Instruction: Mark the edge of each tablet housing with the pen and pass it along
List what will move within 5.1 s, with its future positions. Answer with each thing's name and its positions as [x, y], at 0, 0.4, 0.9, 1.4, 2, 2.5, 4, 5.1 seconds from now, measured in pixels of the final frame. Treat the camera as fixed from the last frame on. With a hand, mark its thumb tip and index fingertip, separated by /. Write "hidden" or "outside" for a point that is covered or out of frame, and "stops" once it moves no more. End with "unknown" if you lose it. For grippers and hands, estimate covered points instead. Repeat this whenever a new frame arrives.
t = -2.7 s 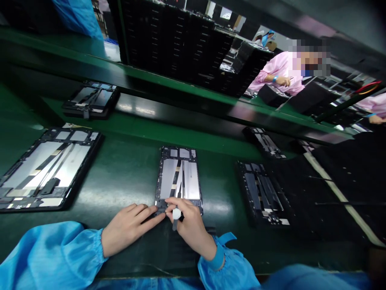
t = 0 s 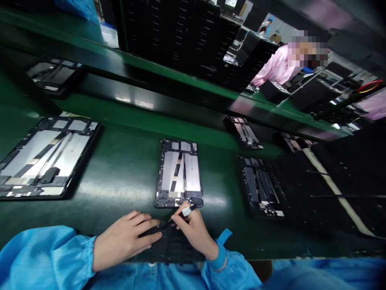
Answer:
black pen tool with white label: [183, 214] [186, 183] [181, 182] [181, 183] [182, 183] [193, 191] [204, 189] [216, 133]
open tablet housing: [244, 133] [244, 133] [244, 133] [244, 133] [244, 133] [244, 133] [244, 133] [210, 112]
left hand: [155, 239]/[163, 234] [153, 215]/[161, 213] [153, 211]/[160, 208] [153, 211]/[160, 207] [146, 212]/[162, 206] [147, 210]/[163, 204] [147, 206]/[165, 203] unknown
right hand: [172, 213]/[175, 219] [171, 186]/[178, 189] [166, 185]/[173, 190] [165, 186]/[173, 190] [166, 185]/[173, 190] [183, 191]/[185, 196] [196, 182]/[197, 190] [215, 132]/[219, 130]

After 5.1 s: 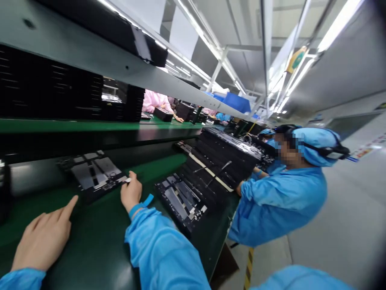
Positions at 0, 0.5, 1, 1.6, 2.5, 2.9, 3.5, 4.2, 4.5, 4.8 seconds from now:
black pen tool with white label: [126, 180] [124, 212] [143, 267] outside outside outside outside outside outside outside
open tablet housing: [93, 174] [81, 214] outside outside outside outside outside stops
right hand: [124, 180]/[128, 175] [107, 222]/[116, 201] outside/[126, 273] outside outside outside outside outside outside outside

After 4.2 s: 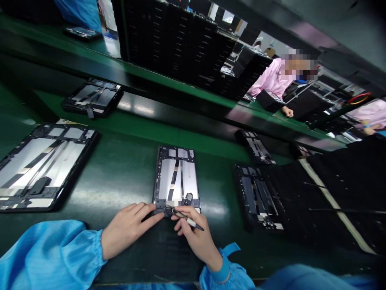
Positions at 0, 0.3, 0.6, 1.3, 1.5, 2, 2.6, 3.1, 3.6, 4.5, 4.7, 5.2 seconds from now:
black pen tool with white label: [188, 220] [187, 220] [198, 219] [187, 224] [198, 225] [177, 227] [182, 191] [179, 191] [179, 191] [190, 199] stops
left hand: [146, 216]/[161, 213] [146, 216]/[161, 213] [146, 216]/[161, 213] [146, 223]/[158, 219] [144, 245]/[157, 244] [146, 250]/[158, 247] [150, 220]/[159, 217] [150, 220]/[158, 217] [150, 220]/[158, 217] [146, 218]/[161, 216] [146, 218]/[161, 216] [148, 218]/[163, 213]
right hand: [179, 218]/[172, 210] [179, 219]/[174, 217] [188, 214]/[183, 215] [175, 224]/[173, 221] [179, 225]/[179, 224] [163, 232]/[166, 235] [167, 195]/[175, 196] [163, 196]/[169, 200] [163, 196]/[170, 200] [180, 200]/[182, 204] stops

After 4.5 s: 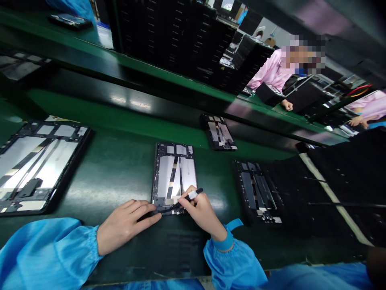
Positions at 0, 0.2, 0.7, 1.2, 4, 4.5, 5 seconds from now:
black pen tool with white label: [189, 197] [191, 197] [190, 196] [204, 192] hidden hidden [171, 226]
open tablet housing: [174, 177] [174, 177] [174, 177] [176, 177] [47, 87] stops
open tablet housing: [219, 133] [219, 133] [219, 133] [219, 133] hidden hidden [173, 191]
right hand: [179, 198]/[181, 202] [179, 198]/[181, 201] [177, 197]/[181, 201] [194, 185]/[196, 192] unknown

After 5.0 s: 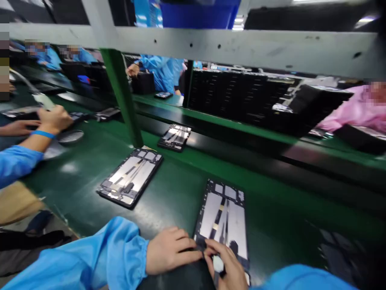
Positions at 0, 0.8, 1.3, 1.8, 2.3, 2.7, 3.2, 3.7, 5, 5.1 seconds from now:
black pen tool with white label: [218, 267] [235, 281] [247, 286] [229, 285] [220, 276] [211, 273] [234, 233] [225, 232] [238, 247] [240, 248]
left hand: [194, 258]/[201, 254] [191, 247]/[202, 251] [188, 245]/[202, 250] [189, 247]/[200, 251] [183, 283]/outside [185, 281]/[195, 289] [193, 254]/[199, 256] [193, 249]/[199, 250] [187, 245]/[201, 250] [187, 246]/[201, 251]
right hand: [210, 257]/[203, 243] [224, 269]/[215, 250] [231, 269]/[228, 270] [216, 273]/[209, 267] [203, 273]/[204, 276] [196, 271]/[198, 277] [217, 230]/[224, 239] [209, 229]/[214, 237] [224, 243]/[227, 251] [224, 242]/[227, 250]

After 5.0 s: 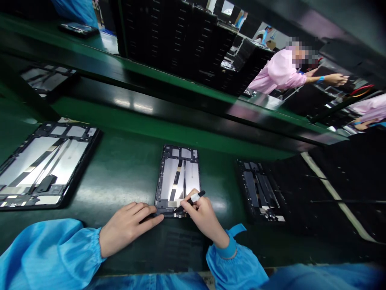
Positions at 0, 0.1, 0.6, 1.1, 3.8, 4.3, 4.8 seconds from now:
black pen tool with white label: [192, 199] [193, 199] [192, 199] [192, 199] [210, 202] [217, 204] [180, 214]
open tablet housing: [46, 166] [46, 166] [46, 166] [46, 166] [181, 177] [184, 181] [182, 177]
right hand: [180, 201]/[183, 205] [181, 200]/[183, 205] [180, 200]/[183, 205] [180, 200]/[183, 206] [189, 213]/[202, 183] [198, 206]/[206, 184] [169, 210]/[163, 202]

